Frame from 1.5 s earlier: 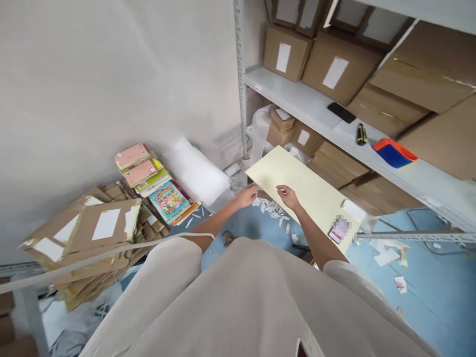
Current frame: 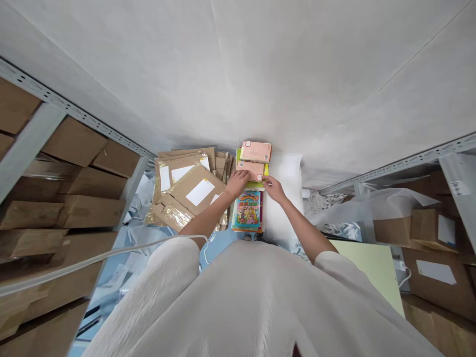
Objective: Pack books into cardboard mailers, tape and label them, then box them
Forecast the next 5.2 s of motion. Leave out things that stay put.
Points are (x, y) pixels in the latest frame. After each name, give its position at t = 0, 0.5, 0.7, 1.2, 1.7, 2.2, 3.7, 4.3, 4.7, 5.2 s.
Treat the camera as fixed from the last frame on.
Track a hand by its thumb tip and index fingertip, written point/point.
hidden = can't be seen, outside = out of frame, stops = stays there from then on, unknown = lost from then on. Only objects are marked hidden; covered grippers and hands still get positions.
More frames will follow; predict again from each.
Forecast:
small pink book: (251, 171) (251, 171) (251, 171) (268, 194) (312, 236) (353, 295) (365, 320) (365, 300) stops
left hand: (245, 182)/(253, 176) (244, 182)/(251, 182) (243, 181)/(250, 179) (260, 193)/(260, 194) (299, 231)/(300, 227) (341, 286)/(344, 279) (363, 319)/(364, 316) (361, 293)/(362, 291) (353, 287)/(355, 286) (351, 295)/(354, 293)
right hand: (262, 182)/(259, 178) (262, 183)/(260, 179) (264, 186)/(263, 177) (272, 206)/(274, 200) (313, 244)/(310, 244) (351, 300)/(350, 297) (354, 324)/(355, 323) (358, 306)/(355, 301) (353, 308)/(351, 304) (358, 309)/(353, 304)

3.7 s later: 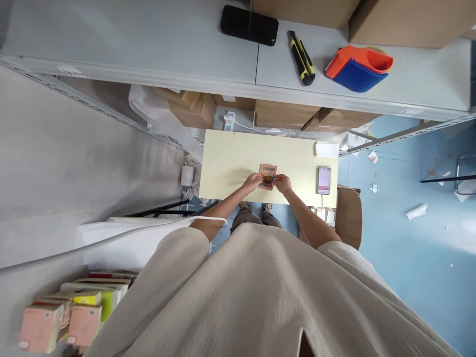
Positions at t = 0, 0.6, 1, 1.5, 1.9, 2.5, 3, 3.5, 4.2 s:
small pink book: (267, 177) (252, 174) (252, 174) (253, 173) (261, 176) (245, 175) (243, 175) (230, 160) (214, 146)
left hand: (264, 182)/(263, 178) (247, 176)/(247, 172) (245, 178)/(246, 174) (250, 185)/(251, 177) (263, 183)/(263, 177) (239, 179)/(240, 174) (239, 197)/(248, 187) (226, 185)/(233, 173) (217, 173)/(217, 157)
right hand: (274, 181)/(274, 179) (257, 181)/(257, 179) (262, 182)/(261, 179) (260, 180)/(261, 177) (267, 179)/(269, 178) (253, 183)/(254, 182) (254, 196)/(248, 188) (243, 187)/(237, 173) (227, 175)/(222, 161)

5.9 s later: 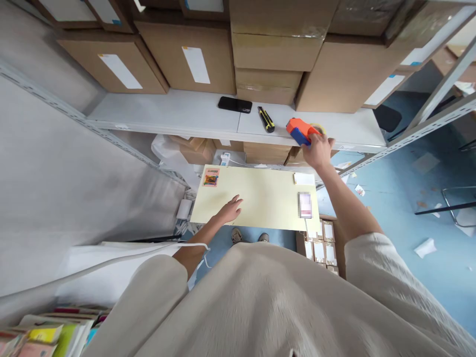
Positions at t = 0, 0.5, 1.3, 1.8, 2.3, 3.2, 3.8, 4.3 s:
orange and blue tape dispenser: (303, 133) (288, 194) (286, 197) (290, 201) stops
translucent white foam sheet: (108, 270) (108, 270) (108, 270) (108, 270) (108, 270) (108, 270) (139, 270) (133, 272)
left hand: (239, 209)/(243, 201) (243, 209)/(247, 204) (231, 205)/(236, 201) (227, 204)/(232, 199) (216, 233)/(219, 224) (169, 296)/(171, 282) (171, 291)/(175, 279) (171, 285)/(175, 272)
right hand: (303, 142)/(305, 138) (285, 200)/(287, 200) (283, 201)/(286, 200) (267, 196)/(269, 190) (249, 209)/(246, 206) (198, 253)/(197, 253) (187, 251)/(189, 243) (182, 246)/(182, 244)

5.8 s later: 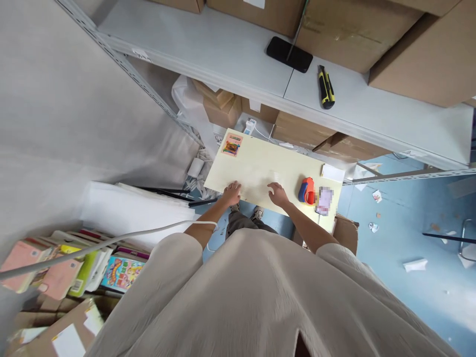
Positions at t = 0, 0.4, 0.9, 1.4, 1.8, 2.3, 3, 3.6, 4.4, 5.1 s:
small pink book: (232, 145) (232, 145) (230, 144) (231, 145) (234, 146) (253, 164) (260, 184) stops
translucent white foam sheet: (257, 176) (254, 176) (254, 179) (255, 181) (256, 181) (259, 184) (259, 184) (262, 186) (263, 186) (257, 184)
left hand: (238, 197)/(242, 186) (233, 180)/(236, 174) (224, 153)/(221, 151) (223, 152)/(220, 150) (225, 152)/(226, 152) (247, 174)/(244, 172) (249, 192)/(254, 181) (250, 194)/(258, 182) (256, 197)/(268, 189) (253, 188)/(259, 180)
right hand: (271, 192)/(266, 186) (270, 194)/(265, 189) (262, 194)/(259, 190) (261, 194)/(259, 190) (261, 194)/(258, 191) (263, 180)/(262, 181) (265, 195)/(264, 195) (276, 196)/(278, 194) (274, 196)/(275, 195) (268, 192)/(268, 190)

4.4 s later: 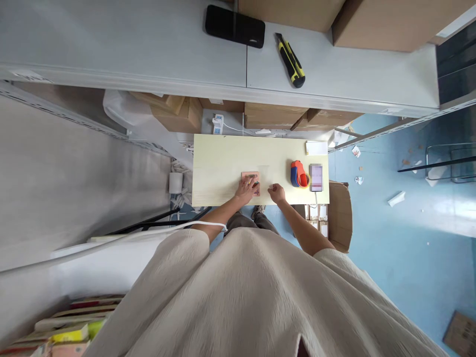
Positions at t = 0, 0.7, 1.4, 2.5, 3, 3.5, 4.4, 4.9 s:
small pink book: (251, 183) (249, 184) (249, 180) (249, 184) (256, 177) (243, 180) (248, 179) (235, 180)
translucent white foam sheet: (254, 182) (248, 183) (246, 182) (247, 183) (252, 178) (243, 181) (243, 178) (235, 180)
left hand: (252, 197)/(261, 185) (246, 190)/(249, 179) (240, 196)/(244, 187) (247, 192)/(249, 186) (255, 181)/(254, 183) (237, 183)/(238, 182) (244, 186)/(245, 182) (229, 186)/(230, 183)
right hand: (269, 190)/(270, 189) (262, 189)/(262, 186) (248, 191)/(247, 189) (254, 188)/(257, 186) (254, 187)/(256, 183) (241, 193)/(240, 188) (255, 176)/(259, 179) (241, 185)/(244, 185)

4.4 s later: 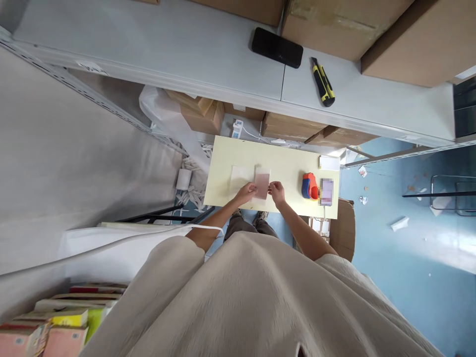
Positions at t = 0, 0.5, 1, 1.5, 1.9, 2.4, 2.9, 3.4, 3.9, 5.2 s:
small pink book: (261, 184) (248, 184) (246, 184) (244, 182) (232, 166) (225, 155) stops
translucent white foam sheet: (256, 182) (247, 184) (245, 184) (243, 182) (232, 166) (225, 155) stops
left hand: (257, 191)/(257, 187) (242, 188)/(242, 186) (236, 189)/(233, 184) (238, 188)/(236, 183) (229, 177)/(227, 168) (223, 167)/(222, 157) (213, 194)/(212, 188) (225, 241)/(222, 235) (210, 302)/(205, 295) outside
right hand: (269, 182)/(271, 185) (254, 189)/(256, 189) (251, 192)/(252, 190) (249, 191)/(250, 189) (235, 178)/(236, 175) (227, 170)/(228, 166) unknown

